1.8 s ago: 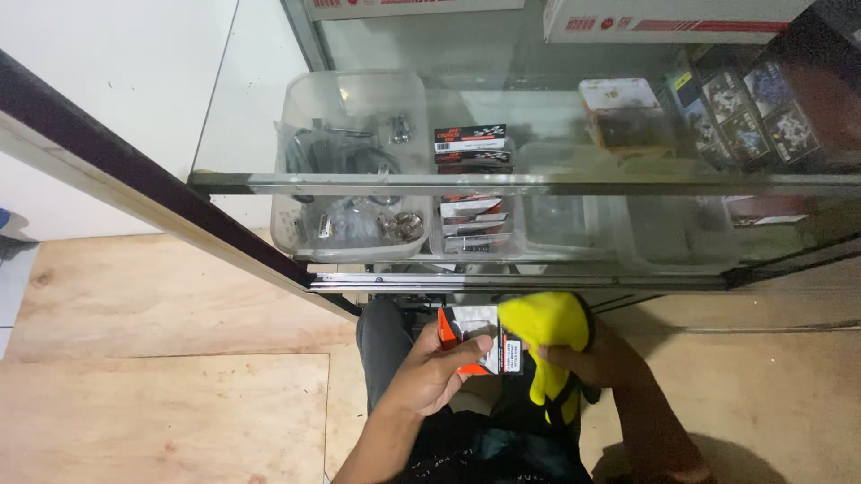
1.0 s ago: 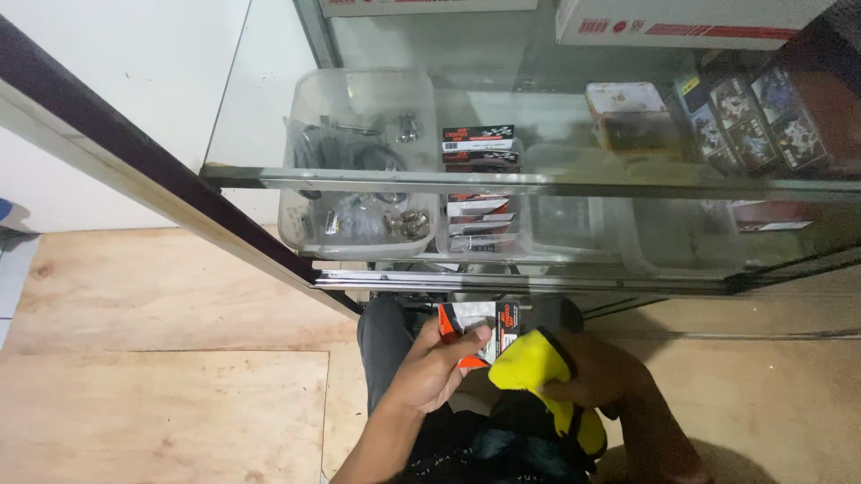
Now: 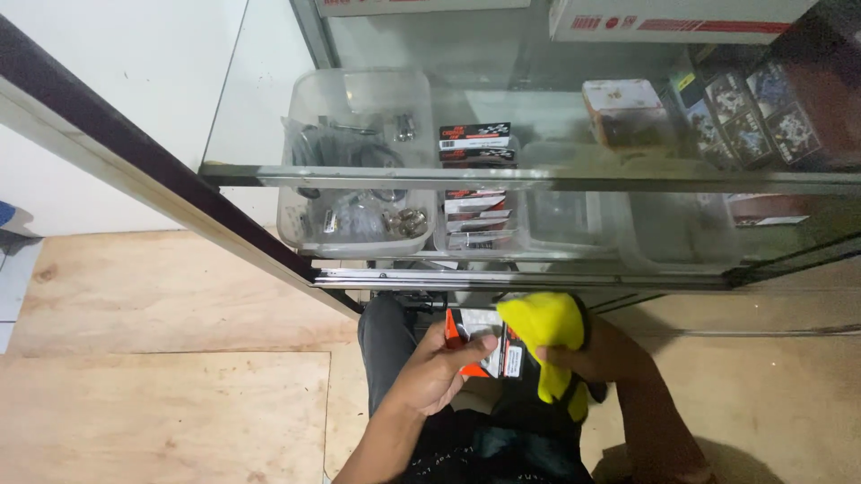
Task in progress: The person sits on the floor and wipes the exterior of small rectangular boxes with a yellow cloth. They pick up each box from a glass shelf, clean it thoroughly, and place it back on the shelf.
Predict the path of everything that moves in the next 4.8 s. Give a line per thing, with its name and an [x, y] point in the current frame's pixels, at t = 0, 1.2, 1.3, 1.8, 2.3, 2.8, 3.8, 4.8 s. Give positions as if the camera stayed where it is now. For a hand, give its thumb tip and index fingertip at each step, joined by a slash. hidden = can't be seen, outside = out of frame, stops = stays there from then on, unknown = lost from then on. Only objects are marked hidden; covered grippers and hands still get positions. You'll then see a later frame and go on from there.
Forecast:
small orange, white and black package: [484, 343] [474, 320] [471, 304] [463, 318] [468, 323] [474, 323] [473, 328] [476, 331]
yellow cloth: [550, 336] [536, 351] [530, 348] [501, 380] [538, 334] [511, 368] [533, 348] [539, 353]
left hand: [488, 345]/[495, 324] [491, 321]/[459, 274] [473, 314]/[452, 279] [466, 321]/[463, 277] [476, 322]/[483, 284] [480, 324]/[483, 284] [483, 329]/[485, 290] [489, 331]/[498, 296]
right hand: [549, 357]/[542, 337] [529, 369]/[531, 330] [523, 369]/[520, 331] [501, 401]/[487, 379] [536, 357]/[522, 323] [518, 379]/[505, 349] [532, 370]/[522, 343] [542, 362]/[534, 321]

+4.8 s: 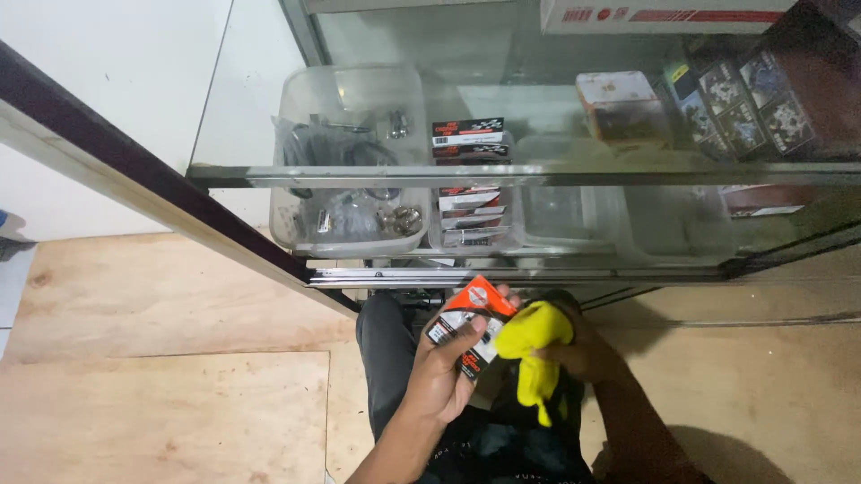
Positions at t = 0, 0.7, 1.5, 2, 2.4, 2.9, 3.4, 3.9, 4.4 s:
small orange, white and black package: [472, 325] [472, 328] [482, 338] [489, 345] [489, 344] [497, 357] [467, 284] [480, 306] [488, 311]
yellow cloth: [537, 346] [552, 331] [556, 335] [553, 320] [557, 326] [554, 330] [508, 354] [540, 324] [560, 323]
left hand: [484, 325]/[494, 289] [480, 329]/[486, 301] [493, 342]/[496, 323] [498, 346]/[503, 320] [497, 343]/[502, 323] [506, 361]/[497, 311] [469, 297]/[450, 278] [490, 310]/[473, 283] [500, 320]/[483, 290]
right hand: [540, 355]/[532, 314] [559, 349]/[550, 322] [564, 348]/[549, 313] [554, 334]/[546, 316] [560, 348]/[542, 320] [561, 344]/[545, 301] [490, 362]/[508, 325] [534, 337]/[539, 306] [539, 345]/[546, 317]

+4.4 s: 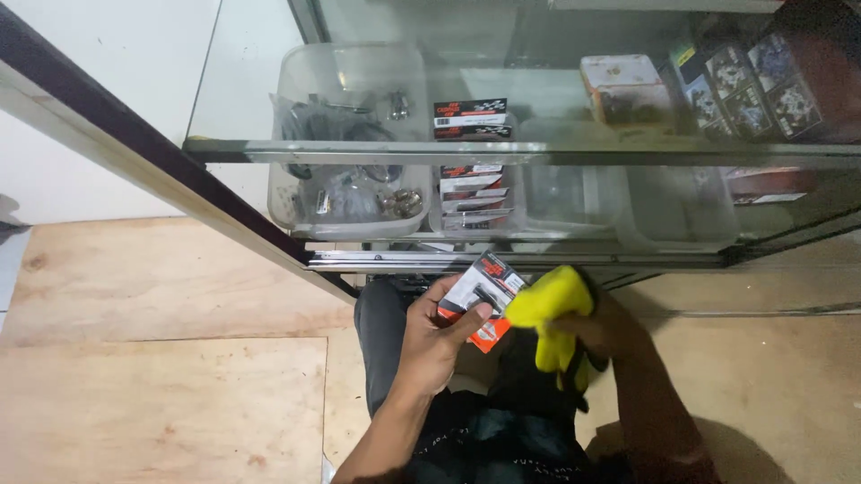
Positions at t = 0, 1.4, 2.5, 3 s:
yellow cloth: [553, 313] [576, 326] [534, 334] [532, 332]
left hand: [493, 309]/[477, 279] [483, 315]/[472, 289] [499, 327]/[493, 302] [502, 332]/[495, 303]
right hand: [532, 335]/[540, 308] [577, 333]/[566, 306] [530, 347]/[521, 327] [526, 346]/[524, 330]

